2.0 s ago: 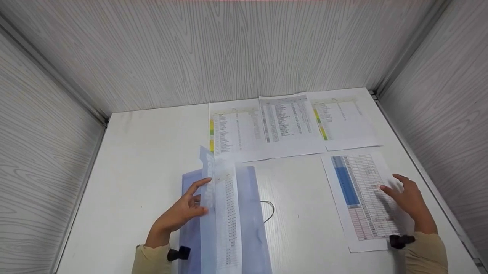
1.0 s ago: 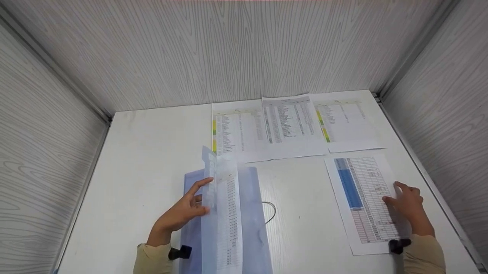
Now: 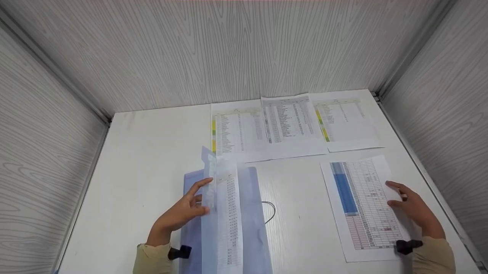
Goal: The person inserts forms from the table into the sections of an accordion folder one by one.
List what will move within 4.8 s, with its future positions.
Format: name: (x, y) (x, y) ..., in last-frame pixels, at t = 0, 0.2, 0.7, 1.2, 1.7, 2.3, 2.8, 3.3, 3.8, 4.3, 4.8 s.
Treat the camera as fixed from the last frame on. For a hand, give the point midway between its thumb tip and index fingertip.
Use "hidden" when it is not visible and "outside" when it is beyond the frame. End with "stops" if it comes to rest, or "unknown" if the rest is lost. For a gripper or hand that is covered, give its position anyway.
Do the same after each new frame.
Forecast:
form with blue and pink table: (360, 207) (359, 208) (362, 203) (358, 190) (350, 172) (323, 162) (304, 159) (304, 159) (306, 153) stops
translucent blue accordion folder: (221, 218) (221, 217) (221, 217) (221, 217) (221, 218) (221, 218) (221, 218) (236, 213) (236, 213) (234, 220) (239, 216)
left hand: (209, 190) (209, 190) (209, 191) (209, 191) (209, 191) (209, 191) (209, 191) (226, 186) (225, 186) (223, 193) (227, 189)
right hand: (383, 187) (382, 188) (385, 184) (384, 175) (376, 162) (343, 152) (325, 148) (326, 148) (329, 143) stops

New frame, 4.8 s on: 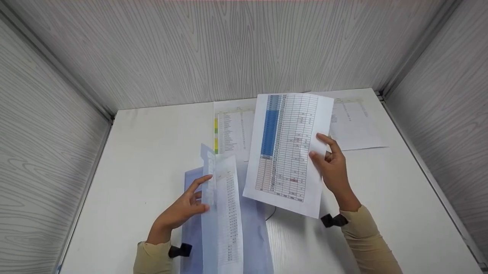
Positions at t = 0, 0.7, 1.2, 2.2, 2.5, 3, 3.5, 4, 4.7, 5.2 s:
form with blue and pink table: (287, 151) (287, 151) (286, 152) (285, 153) (283, 161) (280, 177) (278, 189) (279, 196) (266, 195) (262, 194)
translucent blue accordion folder: (221, 216) (217, 227) (219, 230) (225, 199) stops
left hand: (209, 188) (205, 199) (205, 201) (214, 171) stops
right hand: (311, 139) (311, 140) (310, 139) (311, 137) (307, 144) (300, 156) (296, 168) (295, 172) (274, 169) (272, 170)

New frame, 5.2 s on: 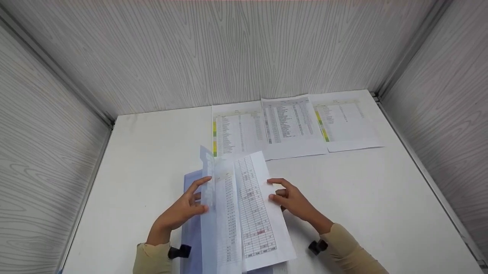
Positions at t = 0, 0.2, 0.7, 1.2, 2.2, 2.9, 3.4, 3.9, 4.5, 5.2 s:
form with blue and pink table: (258, 209) (258, 209) (251, 213) (247, 214) stops
right hand: (264, 185) (267, 183) (256, 192) (248, 196) (243, 200) (271, 168) (289, 156) (297, 154) (297, 156) (301, 167)

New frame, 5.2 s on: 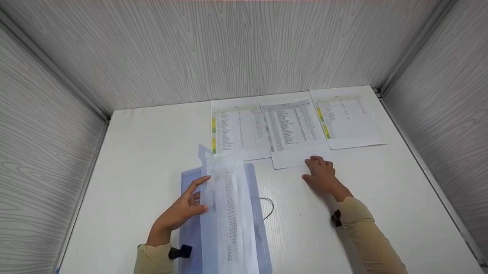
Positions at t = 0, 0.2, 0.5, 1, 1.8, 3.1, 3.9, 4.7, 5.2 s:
form with gray table: (294, 133) (296, 138) (298, 147) (299, 157) (298, 156) (304, 168) (315, 171) (304, 158) (309, 152)
right hand: (302, 164) (303, 170) (307, 181) (311, 189) (319, 160) (324, 165) (336, 167) (327, 162) (326, 163)

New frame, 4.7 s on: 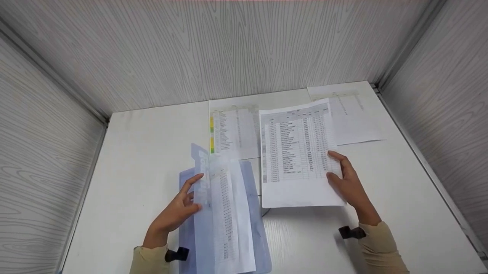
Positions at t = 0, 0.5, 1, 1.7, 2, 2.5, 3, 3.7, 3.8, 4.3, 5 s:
form with gray table: (300, 155) (301, 153) (290, 158) (283, 174) (283, 184) (288, 202) (288, 206) (279, 204) (277, 203) (272, 206) (273, 208)
translucent blue accordion folder: (215, 215) (227, 214) stops
left hand: (201, 187) (213, 184) (211, 183) (212, 183) stops
right hand: (325, 158) (323, 160) (312, 164) (304, 177) (304, 185) (302, 200) (301, 204) (283, 202) (280, 202) (270, 202) (275, 192)

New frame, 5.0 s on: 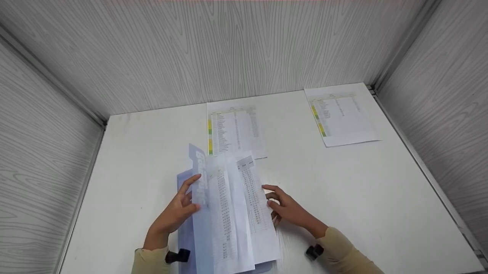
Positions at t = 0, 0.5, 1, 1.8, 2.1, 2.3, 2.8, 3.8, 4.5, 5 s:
right hand: (260, 190) (251, 197) (247, 199) (246, 198) (247, 199) (247, 201) (263, 187) (318, 149) (318, 150) (317, 157)

